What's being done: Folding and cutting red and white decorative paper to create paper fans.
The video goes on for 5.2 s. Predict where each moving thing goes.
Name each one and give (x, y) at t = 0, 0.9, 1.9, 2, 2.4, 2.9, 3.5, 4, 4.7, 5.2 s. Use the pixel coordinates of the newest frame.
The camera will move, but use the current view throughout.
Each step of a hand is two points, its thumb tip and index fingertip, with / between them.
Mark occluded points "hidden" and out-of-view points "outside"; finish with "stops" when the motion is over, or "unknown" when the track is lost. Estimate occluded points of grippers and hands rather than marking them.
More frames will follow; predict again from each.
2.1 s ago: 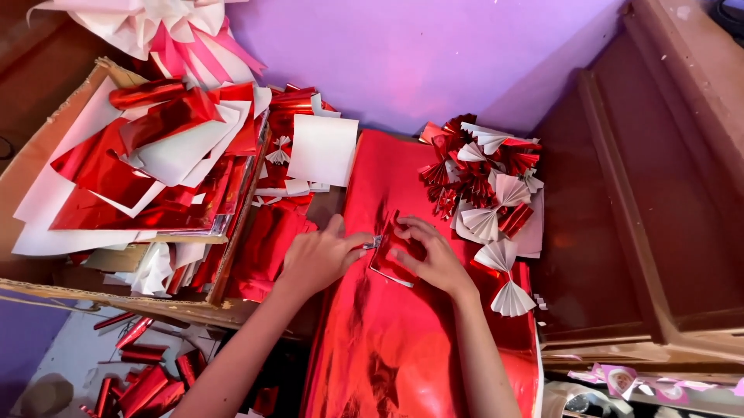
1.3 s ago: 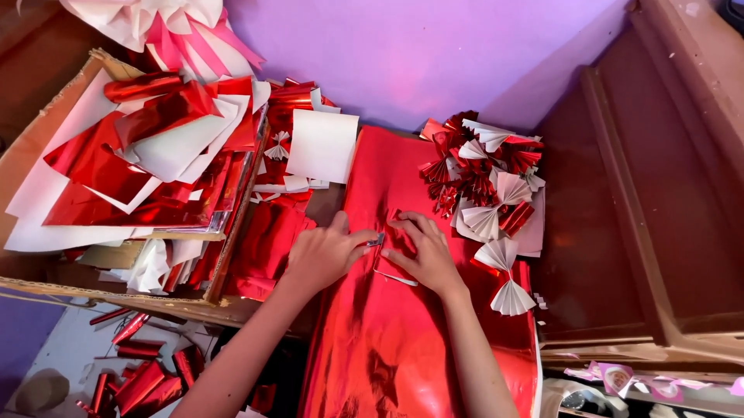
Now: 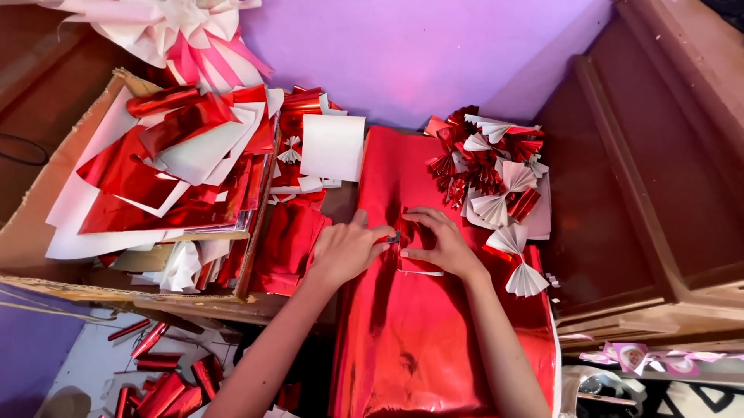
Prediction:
red utility knife: (381, 240) (379, 237) (368, 207) (369, 202) (394, 183) (410, 202) stops
small red foil paper pieces: (418, 243) (419, 245) (417, 246) (417, 246) (414, 250) (413, 245) (410, 205) (432, 201) (432, 198) (423, 208)
left hand: (385, 247)/(386, 239) (378, 243)/(382, 233) (368, 217)/(372, 205) (368, 219)/(374, 195) (393, 208)/(395, 194) (407, 234)/(400, 223) (384, 219)/(384, 209) (406, 221)/(415, 207) (422, 229)/(422, 213) (408, 222)/(404, 206)
right hand: (403, 257)/(402, 219) (402, 260)/(402, 221) (402, 260)/(406, 229) (405, 254)/(407, 230) (414, 248)/(422, 215) (414, 233)/(426, 210) (429, 222)/(433, 205) (441, 210)/(438, 199) (443, 212)/(438, 202) (443, 213)/(442, 204)

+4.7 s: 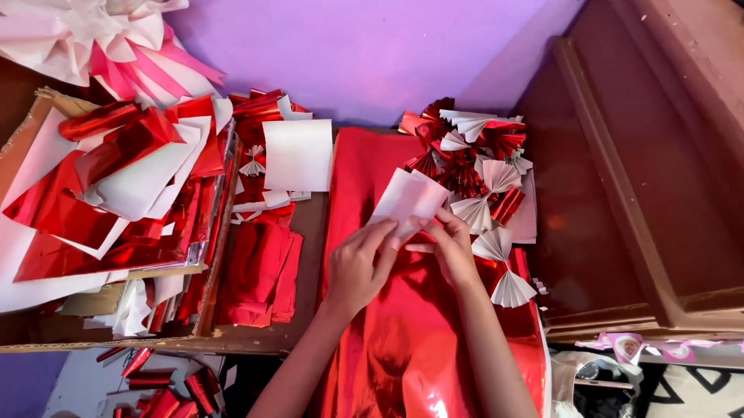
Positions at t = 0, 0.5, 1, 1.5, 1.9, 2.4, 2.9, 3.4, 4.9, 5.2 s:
small red foil paper pieces: (408, 206) (399, 217) (406, 219) (414, 221) (412, 224) (409, 233) (340, 214) (263, 247) (265, 253) (265, 253)
red foil sheet with white back: (298, 154) (298, 154) (298, 154) (298, 154) (298, 154) (298, 154) (298, 154) (298, 154) (407, 221) (423, 225)
left hand: (398, 243)/(397, 225) (382, 236)/(377, 217) (382, 234)/(377, 223) (389, 242)/(382, 226) (385, 239)/(380, 230) (379, 236)/(383, 233) (304, 235)/(307, 220) (252, 268)/(252, 264) (384, 203)/(385, 205) (395, 230)/(385, 210)
right hand: (422, 219)/(416, 206) (422, 219)/(421, 208) (420, 223)/(436, 203) (423, 217)/(434, 198) (421, 219)/(430, 203) (416, 220)/(422, 218) (414, 224)/(413, 208) (394, 238)/(393, 224) (444, 211)/(445, 204) (440, 217)/(439, 216)

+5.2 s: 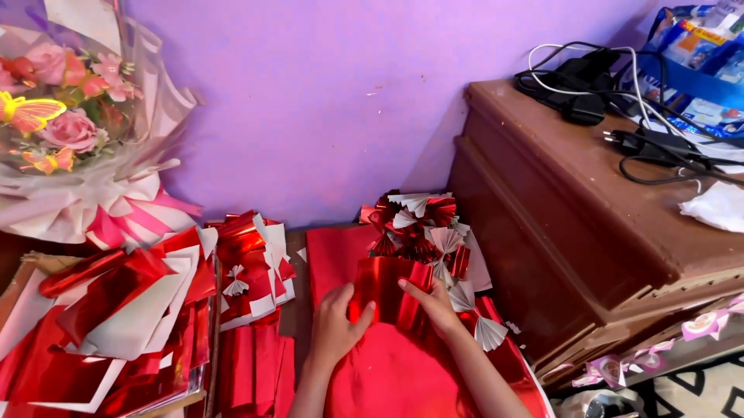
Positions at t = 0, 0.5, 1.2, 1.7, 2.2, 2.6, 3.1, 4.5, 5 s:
red utility knife: hidden (354, 303) (303, 266) (358, 288) (325, 283) (322, 283) (317, 272) (311, 293) (332, 306)
red foil sheet with white back: (392, 294) (397, 272) (393, 278) (391, 300) (371, 290) (373, 293) (371, 294) (387, 309) (385, 310)
left hand: (369, 304)/(356, 290) (354, 307)/(350, 285) (314, 280)/(309, 259) (379, 300)/(369, 282) (355, 287)/(344, 274) (360, 286)/(344, 275) (356, 281)/(337, 276) (358, 281)/(361, 282) (370, 307)/(367, 301)
right hand: (404, 283)/(403, 283) (421, 271)/(423, 272) (407, 274)/(404, 275) (397, 297)/(394, 287) (388, 289)/(388, 270) (388, 278)/(393, 263) (389, 277)/(393, 269) (396, 297)/(389, 293) (395, 299)/(387, 297)

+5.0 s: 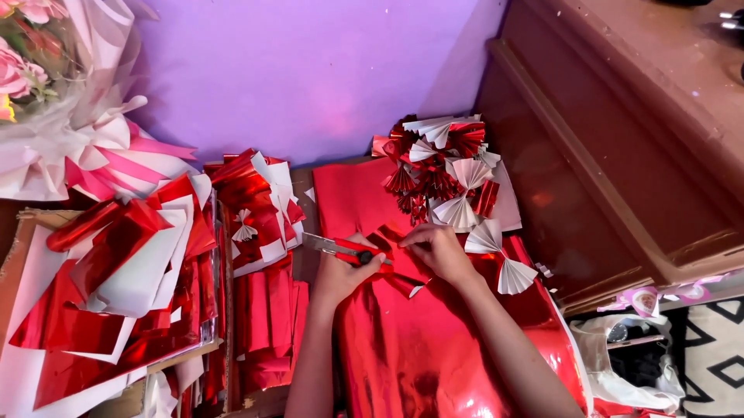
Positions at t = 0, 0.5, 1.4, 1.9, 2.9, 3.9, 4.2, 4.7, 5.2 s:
red utility knife: (345, 250) (331, 248) (325, 248) (314, 250) (342, 256) (362, 267) (362, 270) (340, 255) (318, 250)
left hand: (382, 261)/(379, 254) (366, 249)/(364, 252) (354, 246)/(351, 249) (351, 235)/(347, 243) (371, 257)/(366, 261) (394, 281)/(389, 279) (399, 283)/(397, 280) (371, 261)/(370, 253) (346, 249)/(348, 246)
right hand: (411, 249)/(402, 248) (410, 252)/(399, 250) (402, 255)/(396, 250) (402, 255)/(397, 250) (402, 254)/(396, 250) (403, 255)/(398, 252) (402, 255)/(398, 251) (404, 260)/(394, 260) (388, 272)/(378, 248)

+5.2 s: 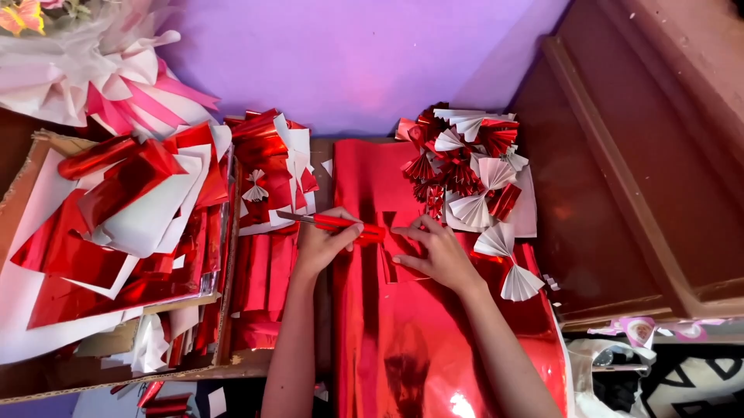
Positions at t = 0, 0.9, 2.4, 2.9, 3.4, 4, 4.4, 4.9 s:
left hand: (363, 228)/(365, 226) (357, 233)/(358, 230) (350, 224)/(347, 234) (355, 228)/(351, 235) (354, 226)/(349, 237) (356, 221)/(354, 227) (357, 230)/(351, 239) (352, 237)/(348, 245)

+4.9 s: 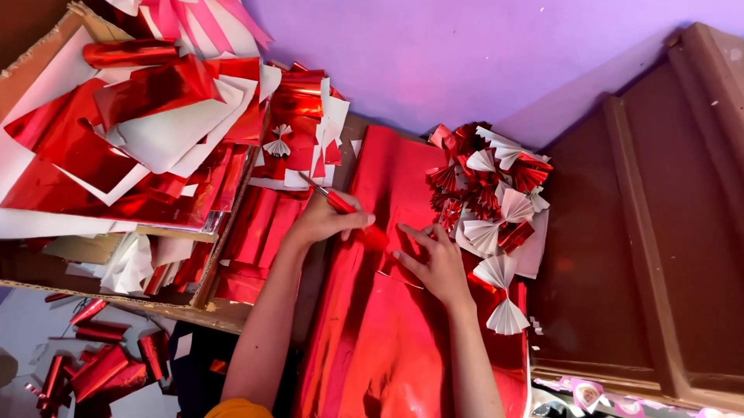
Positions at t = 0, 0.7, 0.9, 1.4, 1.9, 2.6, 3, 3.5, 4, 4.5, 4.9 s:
red utility knife: (343, 207) (348, 212) (348, 212) (349, 215) (349, 213) (350, 208) (351, 208) (350, 207) (350, 183) (333, 168) (371, 197)
red foil sheet with white back: (403, 250) (404, 252) (403, 252) (403, 252) (404, 251) (406, 252) (407, 253) (406, 254) (399, 245) (400, 258) (420, 237)
left hand: (369, 223)/(362, 229) (368, 230)/(366, 230) (367, 224)/(364, 224) (367, 228)/(367, 226) (371, 233)/(375, 218) (377, 219)/(379, 202) (377, 217)/(380, 204) (375, 218)/(379, 204) (366, 196)/(356, 190) (354, 172)/(351, 167) (371, 213)/(357, 194)
right hand: (398, 257)/(400, 228) (397, 255)/(400, 228) (398, 256)/(400, 228) (397, 256)/(400, 228) (397, 258)/(405, 224) (397, 260)/(404, 226) (398, 260)/(405, 226) (400, 260)/(411, 228) (389, 292)/(397, 241) (399, 262)/(406, 252) (425, 241)/(426, 245)

